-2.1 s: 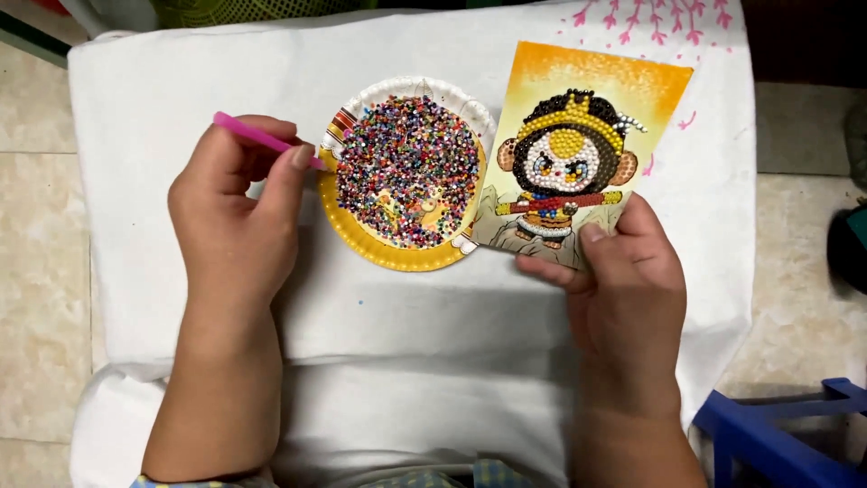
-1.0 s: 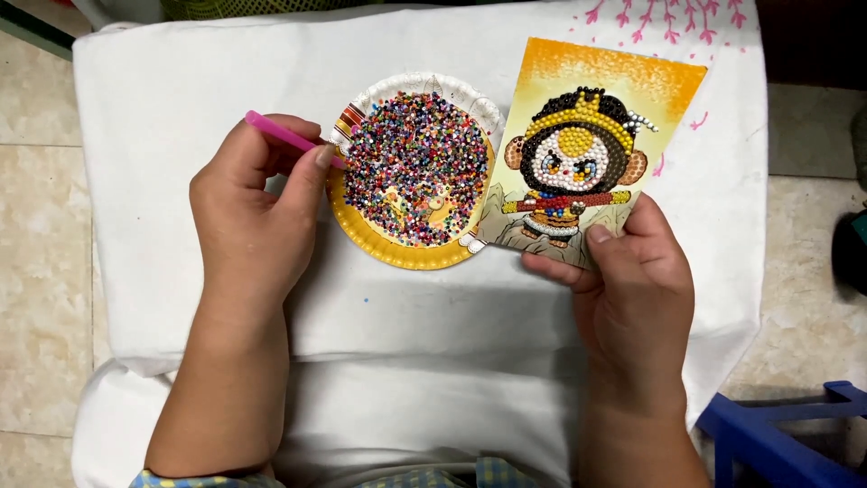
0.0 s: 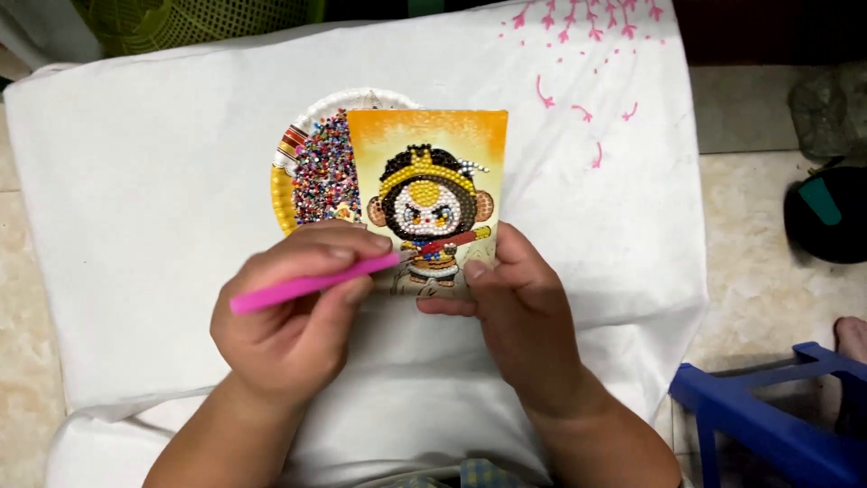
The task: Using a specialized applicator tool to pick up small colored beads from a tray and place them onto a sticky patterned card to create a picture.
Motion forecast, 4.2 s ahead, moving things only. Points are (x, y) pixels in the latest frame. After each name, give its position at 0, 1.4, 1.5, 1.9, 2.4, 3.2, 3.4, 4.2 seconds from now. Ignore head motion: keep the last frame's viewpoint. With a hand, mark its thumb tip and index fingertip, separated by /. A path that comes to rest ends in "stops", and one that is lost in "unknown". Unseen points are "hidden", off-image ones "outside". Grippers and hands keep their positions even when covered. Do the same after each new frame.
pink applicator pen: (322, 281) (336, 219) (309, 242) (397, 302) (406, 289) (274, 195) (235, 176) (279, 183)
beaded monkey picture card: (428, 206) (528, 155) (501, 167) (427, 205) (423, 206) (477, 180) (537, 150) (530, 151)
left hand: (361, 280)/(346, 258) (358, 218)/(356, 214) (348, 239)/(332, 223) (427, 289)/(420, 277) (434, 275)/(428, 274) (304, 197)/(289, 179) (269, 184)/(256, 166) (300, 185)/(299, 178)
right hand: (469, 261)/(445, 225) (546, 224)/(542, 179) (521, 234)/(513, 199) (467, 261)/(442, 224) (466, 263)/(442, 222) (502, 242)/(494, 216) (551, 222)/(545, 174) (544, 222)/(542, 181)

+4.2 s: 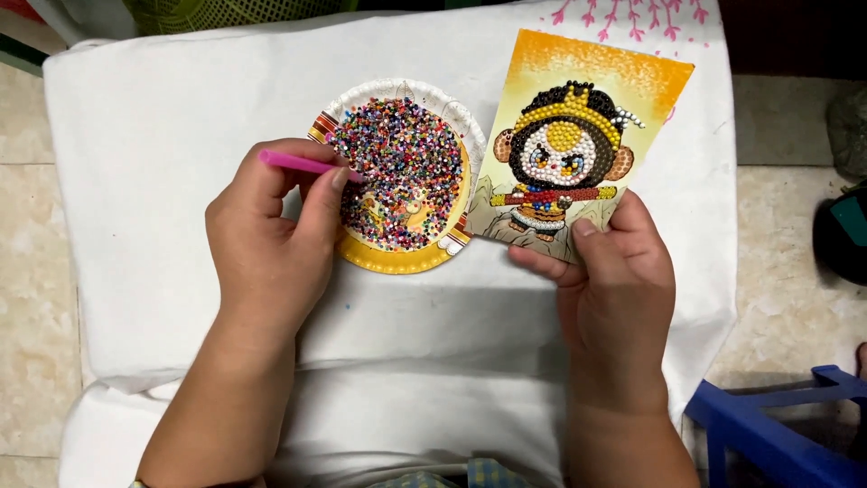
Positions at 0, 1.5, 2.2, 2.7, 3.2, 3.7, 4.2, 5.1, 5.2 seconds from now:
pink applicator pen: (314, 167) (322, 161) (442, 290) (442, 280) (442, 275) (363, 253) (424, 181) (352, 149) (361, 151)
beaded monkey picture card: (566, 149) (555, 155) (460, 198) (456, 199) (456, 200) (461, 200) (580, 148) (591, 142) (591, 143)
left hand: (335, 170)/(334, 163) (350, 165)/(340, 152) (461, 284)/(465, 268) (461, 273)/(463, 264) (462, 272)/(464, 259) (396, 248)/(407, 244) (429, 183)/(441, 175) (373, 157)/(369, 141) (381, 162)/(378, 144)
right hand: (576, 222)/(575, 180) (570, 226)/(566, 181) (499, 256)/(474, 223) (497, 259)/(473, 224) (497, 260)/(469, 223) (503, 258)/(479, 216) (596, 220)/(589, 173) stops

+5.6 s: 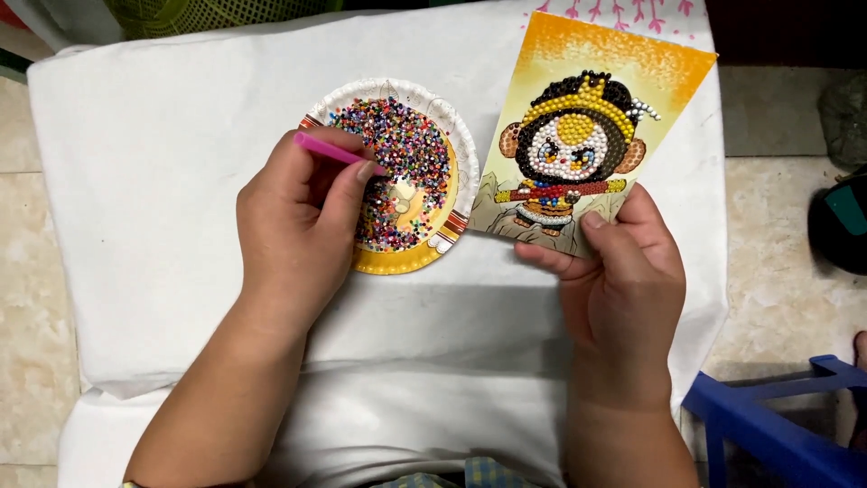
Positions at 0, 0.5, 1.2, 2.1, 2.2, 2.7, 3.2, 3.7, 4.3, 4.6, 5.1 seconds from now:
pink applicator pen: (343, 156) (340, 153) (332, 160) (378, 189) (379, 188) (381, 188) (365, 179) (369, 182) (376, 188) (313, 158) (274, 128)
left hand: (360, 165)/(362, 154) (361, 161)/(359, 145) (360, 169)/(350, 150) (395, 205)/(399, 193) (398, 208)/(399, 196) (396, 204)/(403, 195) (387, 196)/(387, 186) (392, 197)/(391, 188) (397, 203)/(397, 193) (342, 166)/(332, 146) (299, 129)/(293, 120)

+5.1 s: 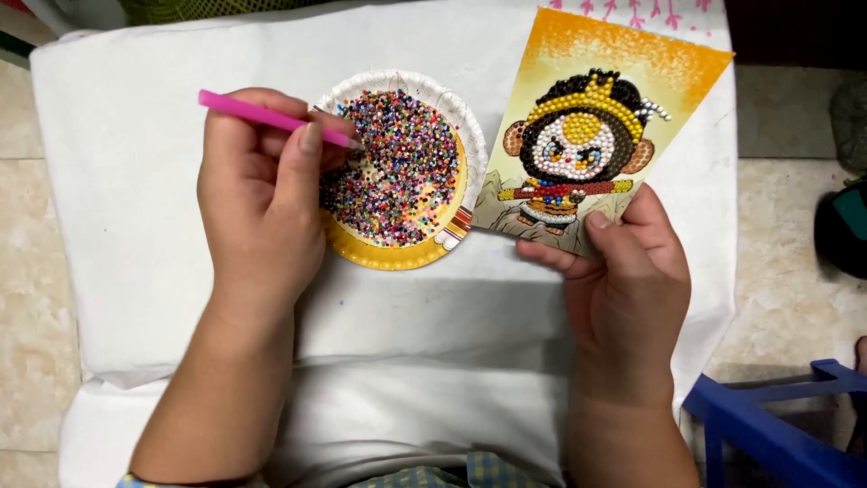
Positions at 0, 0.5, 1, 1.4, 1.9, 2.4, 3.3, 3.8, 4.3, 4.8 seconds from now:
pink applicator pen: (280, 121) (377, 127) (326, 64) (339, 93) (356, 154) (338, 96) (339, 104) (341, 104) (394, 130) (354, 129)
left hand: (305, 123)/(300, 113) (386, 146)/(397, 137) (351, 80)/(352, 66) (362, 104)/(366, 93) (371, 173)/(379, 172) (362, 110)/(363, 100) (355, 122)/(355, 126) (355, 123)/(360, 121) (406, 148)/(413, 148) (366, 146)/(376, 144)

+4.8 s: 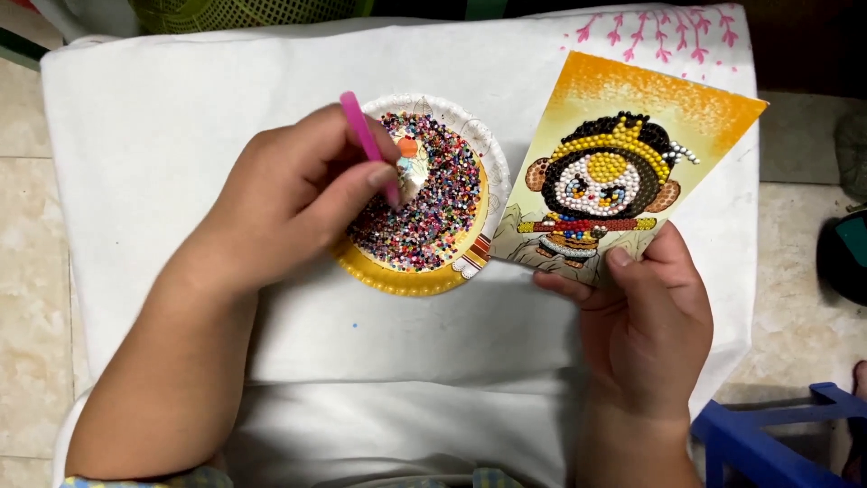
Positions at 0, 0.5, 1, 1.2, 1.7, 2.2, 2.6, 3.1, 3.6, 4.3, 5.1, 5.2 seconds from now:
pink applicator pen: (371, 150) (393, 146) (390, 145) (381, 140) (554, 298) (567, 283) (562, 286) (561, 279) (560, 278) (553, 277) (540, 273) (538, 272)
beaded monkey picture card: (607, 178) (606, 176) (603, 175) (598, 173) (568, 179) (547, 179) (546, 180) (542, 180) (544, 179) (546, 179) (537, 182) (536, 182)
left hand: (382, 169)/(392, 165) (411, 163)/(415, 156) (410, 160)/(413, 156) (404, 159)/(405, 148) (555, 295)/(594, 275) (574, 289)/(597, 267) (573, 286)/(591, 266) (569, 276)/(590, 262) (568, 272)/(588, 262) (565, 273)/(585, 261) (551, 265)/(578, 254) (550, 265)/(575, 254)
right hand: (614, 254)/(610, 208) (612, 256)/(608, 214) (611, 254)/(605, 207) (610, 251)/(601, 209) (591, 246)/(582, 197) (577, 249)/(565, 202) (578, 251)/(564, 205) stops

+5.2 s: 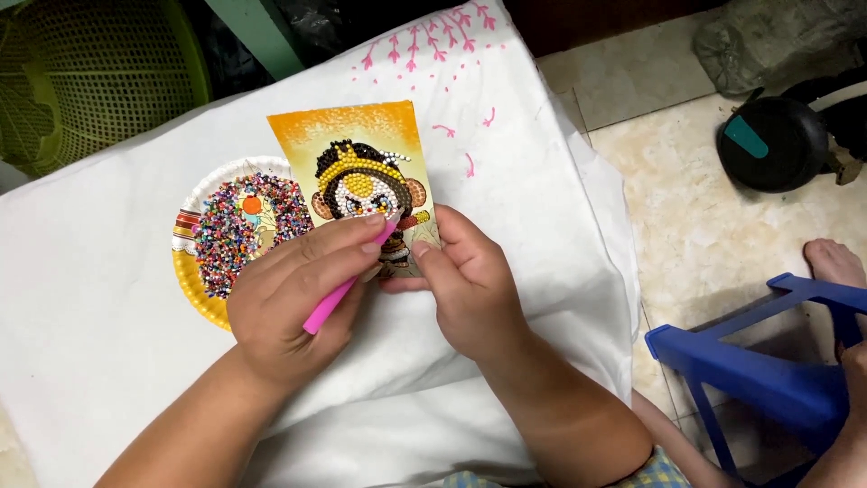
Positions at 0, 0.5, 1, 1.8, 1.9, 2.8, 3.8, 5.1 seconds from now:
pink applicator pen: (352, 275) (353, 275) (362, 278) (367, 278) (367, 279) (362, 275) (242, 218) (196, 190)
beaded monkey picture card: (362, 194) (363, 192) (366, 192) (368, 191) (368, 191) (368, 192) (412, 167) (413, 165)
left hand: (368, 265)/(375, 250) (372, 264)/(377, 250) (379, 270)/(386, 259) (376, 269)/(387, 257) (378, 269)/(389, 256) (376, 266)/(385, 254) (256, 228)/(268, 235) (224, 205)/(223, 201)
right hand: (417, 242)/(396, 207) (417, 241)/(396, 206) (418, 241)/(397, 206) (420, 242)/(398, 204) (418, 242)/(395, 210) (417, 242)/(396, 207) (440, 226)/(430, 188) (436, 231)/(430, 185)

